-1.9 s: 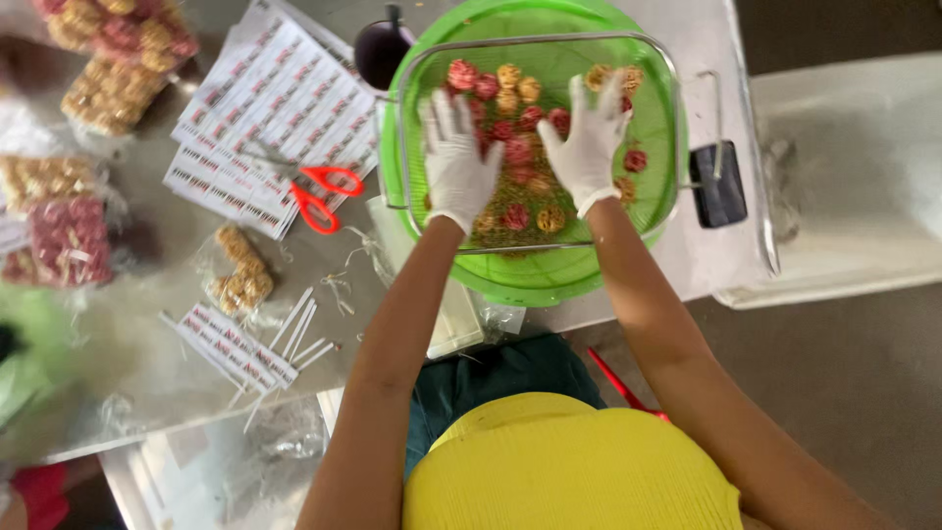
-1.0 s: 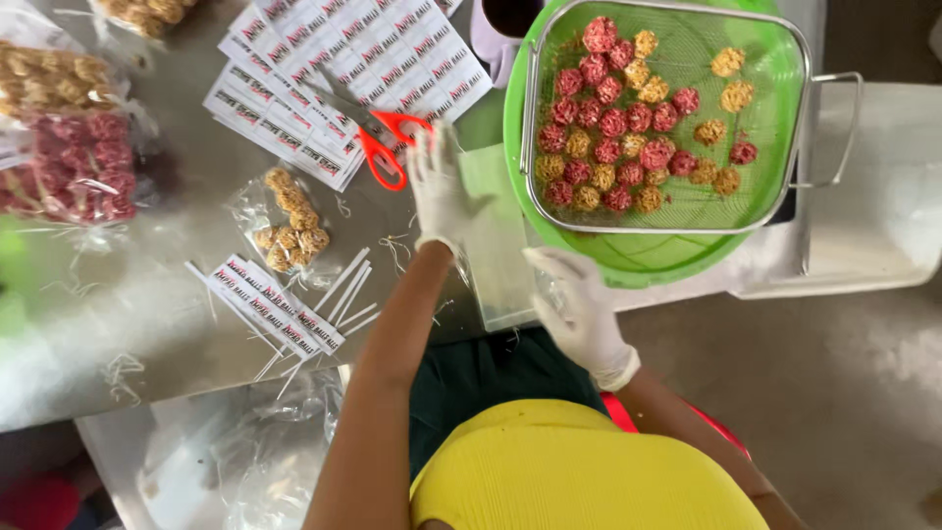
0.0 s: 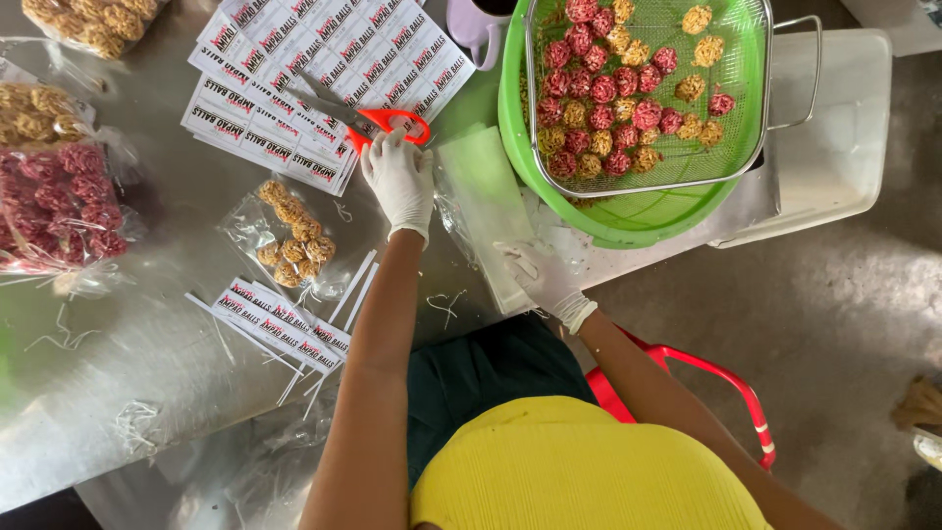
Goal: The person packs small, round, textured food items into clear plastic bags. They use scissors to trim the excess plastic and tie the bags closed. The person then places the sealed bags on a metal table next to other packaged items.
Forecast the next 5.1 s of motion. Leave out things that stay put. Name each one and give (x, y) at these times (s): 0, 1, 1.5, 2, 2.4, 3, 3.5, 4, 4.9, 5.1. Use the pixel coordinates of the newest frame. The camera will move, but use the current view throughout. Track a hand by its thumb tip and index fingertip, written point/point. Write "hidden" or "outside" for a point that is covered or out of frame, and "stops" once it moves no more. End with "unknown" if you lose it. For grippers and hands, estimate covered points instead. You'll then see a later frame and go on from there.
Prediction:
clear plastic bag: (483, 211) (457, 193) (379, 211) (403, 232) (434, 236) (462, 232) (502, 295) (536, 224) (493, 276) (471, 268)
left hand: (438, 148)/(421, 148) (395, 164)/(413, 166) (329, 120)/(372, 144) (283, 122)/(343, 167) (453, 267)/(388, 140) (441, 193)/(431, 181) (506, 251)/(489, 204) (558, 218)/(557, 206) (447, 220)/(453, 208) (446, 224)/(433, 220)
right hand: (504, 262)/(495, 242) (438, 176)/(449, 149) (340, 207)/(360, 204) (343, 185)/(366, 182) (480, 85)/(497, 151) (490, 147)/(490, 194) (546, 189)/(516, 211) (559, 211)/(526, 199) (476, 243)/(459, 190) (464, 225)/(439, 192)

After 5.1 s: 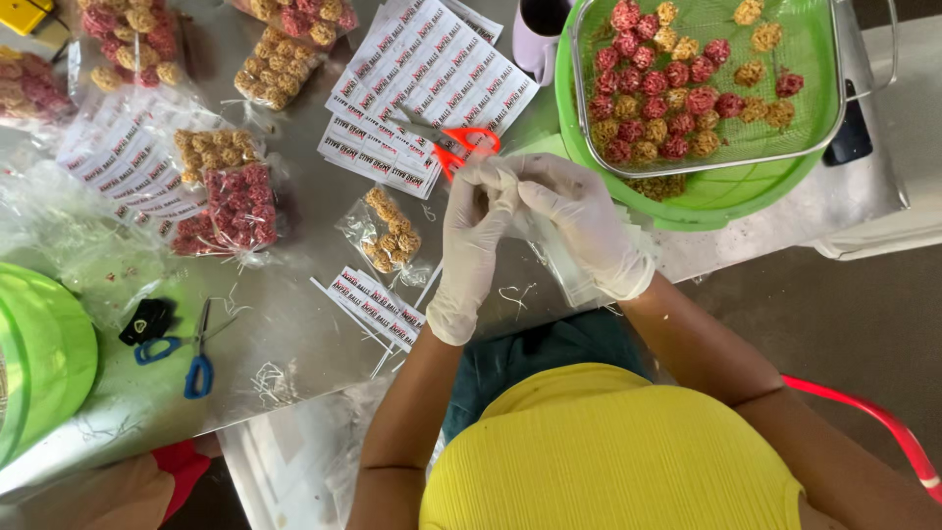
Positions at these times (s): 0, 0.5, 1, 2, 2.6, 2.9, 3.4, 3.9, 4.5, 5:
clear plastic bag: (533, 228) (530, 212) (583, 194) (561, 179) (524, 179) (520, 181) (484, 169) (474, 176) (441, 177) (447, 191)
left hand: (512, 193)/(501, 190) (535, 193)/(506, 175) (607, 222)/(582, 191) (604, 236)/(599, 203) (583, 243)/(569, 201) (567, 234)/(550, 197) (548, 225)/(526, 190) (546, 226)/(527, 189) (450, 196)/(440, 198) (450, 206)/(443, 187)
right hand: (525, 189)/(506, 168) (540, 180)/(516, 167) (603, 202)/(591, 192) (598, 218)/(610, 212) (569, 225)/(573, 208) (559, 213)/(552, 200) (541, 206)/(535, 201) (527, 209)/(529, 205) (468, 180)/(464, 181) (468, 192)/(461, 185)

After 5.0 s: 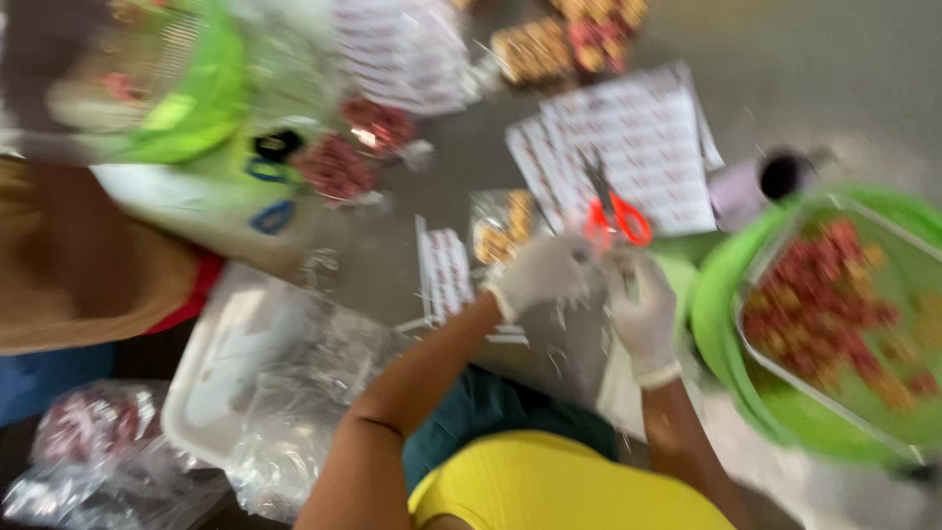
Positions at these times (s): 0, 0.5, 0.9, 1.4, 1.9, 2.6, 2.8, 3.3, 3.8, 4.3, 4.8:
clear plastic bag: (601, 253) (638, 256) (625, 253) (642, 275) (641, 266) (604, 241) (608, 292) (681, 404) (651, 359) (518, 238) (811, 308)
left hand: (594, 266)/(596, 247) (650, 285)/(637, 287) (675, 352)/(664, 350) (674, 319)/(672, 317) (673, 361)/(671, 360) (712, 365)/(707, 352) (719, 407)/(708, 378) (617, 500)/(560, 331) (665, 389)/(653, 294) (506, 235)/(527, 211) (506, 226)/(478, 216)
right hand: (618, 268)/(618, 259) (677, 321)/(683, 317) (671, 329)/(653, 306) (682, 304)/(679, 304) (643, 340)/(652, 273) (597, 201)/(568, 190) (598, 225)/(532, 230) (724, 332)/(628, 382) (717, 349)/(641, 343) (630, 406)/(636, 370) (686, 306)/(689, 295)

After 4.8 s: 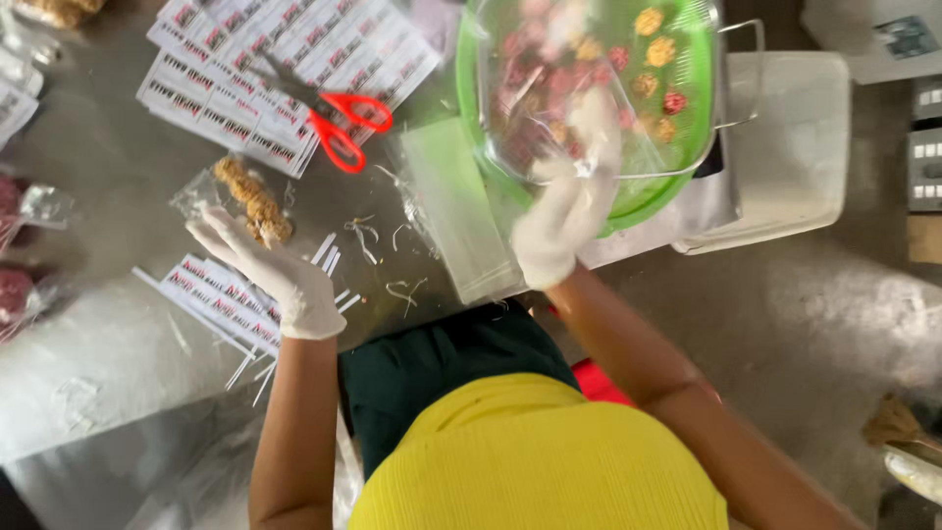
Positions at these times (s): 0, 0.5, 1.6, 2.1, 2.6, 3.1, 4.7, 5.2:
clear plastic bag: (548, 96) (417, 165) (429, 177) (422, 188) (413, 169) (403, 161) (392, 151) (368, 140)
handful of pink puffed rice balls: hidden hidden (497, 61) (472, 143) (415, 178) (406, 171) (391, 158) hidden
handful of pink puffed rice balls: hidden hidden hidden (559, 63) (474, 80) (472, 106) (490, 89) (360, 115)
left hand: (211, 219)/(188, 220) (421, 203)/(376, 131) (394, 194)/(404, 139) (385, 173)/(384, 118) (375, 176)/(383, 112) (361, 163)/(358, 99) (365, 167)/(364, 99) (338, 114)/(358, 104)
right hand: (449, 172)/(445, 158) (436, 230)/(413, 197) (492, 77)/(471, 42) (485, 119)/(480, 90) (465, 113)/(455, 58) (469, 130)/(462, 95) (475, 116)/(472, 89) (349, 105)/(346, 117)

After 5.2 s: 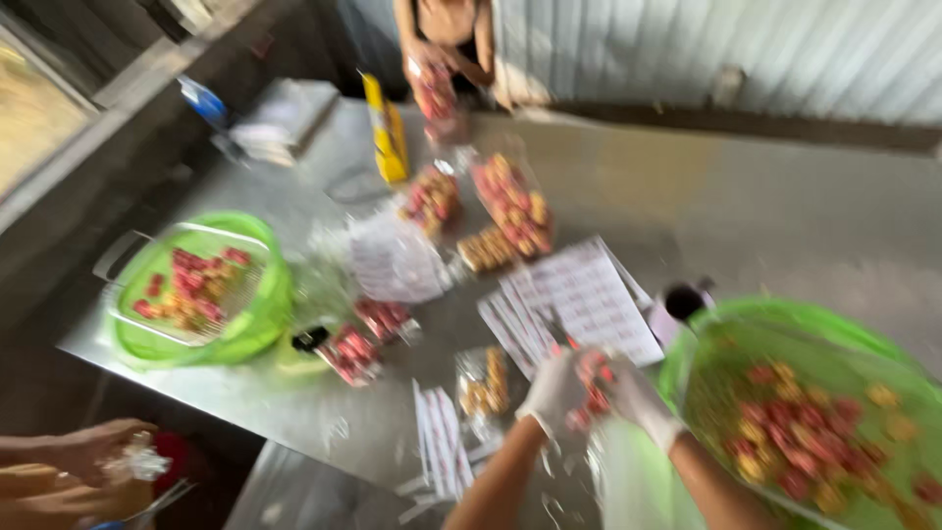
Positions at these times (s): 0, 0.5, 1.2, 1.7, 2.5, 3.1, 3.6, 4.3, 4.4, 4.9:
clear plastic bag: (592, 386) (602, 398) (592, 400) (588, 398) (587, 391) (592, 397) (593, 402) (589, 382) (592, 391) (592, 406)
handful of yellow and pink puffed rice balls: hidden hidden hidden hidden hidden (730, 358) (714, 423) (754, 408) (700, 383) hidden
left hand: (580, 362)/(596, 363) (603, 382)/(613, 389) (574, 390)/(597, 356) (560, 397)/(577, 357) (569, 379)/(576, 348) (565, 390)/(581, 361) (568, 388)/(585, 358) (575, 359)/(597, 344) (580, 359)/(604, 345) (580, 383)/(603, 367)
right hand: (590, 360)/(585, 366) (711, 448)/(736, 404) (586, 399)/(591, 365) (726, 358)/(778, 345) (704, 415)/(705, 398) (716, 357)/(725, 333) (700, 436)/(693, 399) (725, 411)/(751, 386) (678, 397)/(702, 368) (605, 399)/(614, 379)

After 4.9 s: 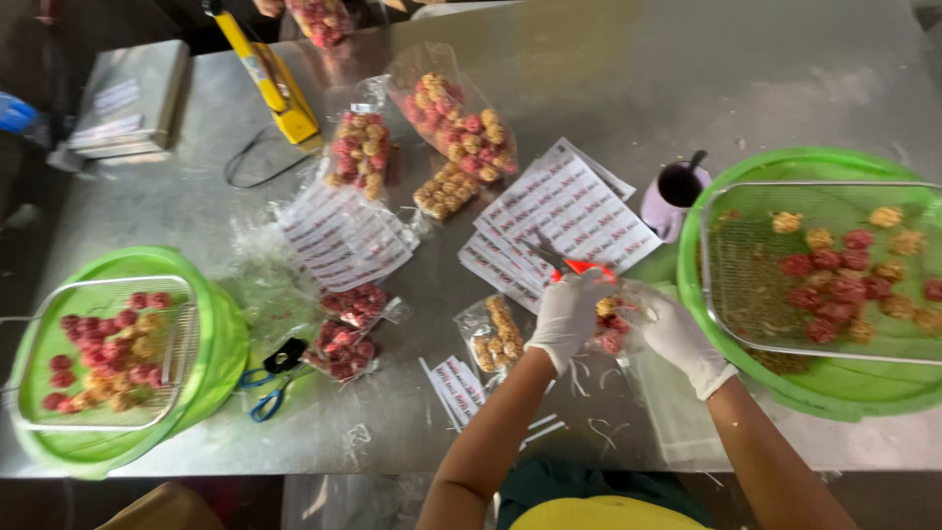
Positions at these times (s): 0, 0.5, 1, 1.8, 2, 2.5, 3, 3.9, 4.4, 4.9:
handful of pink puffed rice balls: hidden hidden hidden (731, 286) (764, 269) (614, 311) hidden hidden hidden hidden
handful of pink and yellow puffed rice balls: hidden hidden hidden hidden hidden hidden (747, 305) (774, 283) (615, 289) (610, 289)
left hand: (591, 302)/(610, 278) (589, 304)/(609, 276) (579, 308)/(598, 280) (584, 305)/(603, 270) (585, 310)/(603, 269) (580, 315)/(591, 268) (580, 313)/(596, 266) (583, 311)/(602, 267) (584, 306)/(600, 262) (578, 310)/(590, 265)
right hand: (623, 311)/(624, 287) (865, 269)/(902, 268) (804, 207)/(831, 202) (722, 308)/(719, 268) (716, 293)/(744, 255) (667, 299)/(666, 276) (725, 333)/(734, 278) (733, 285)/(758, 259) (612, 323)/(611, 302) (612, 297)/(620, 293)

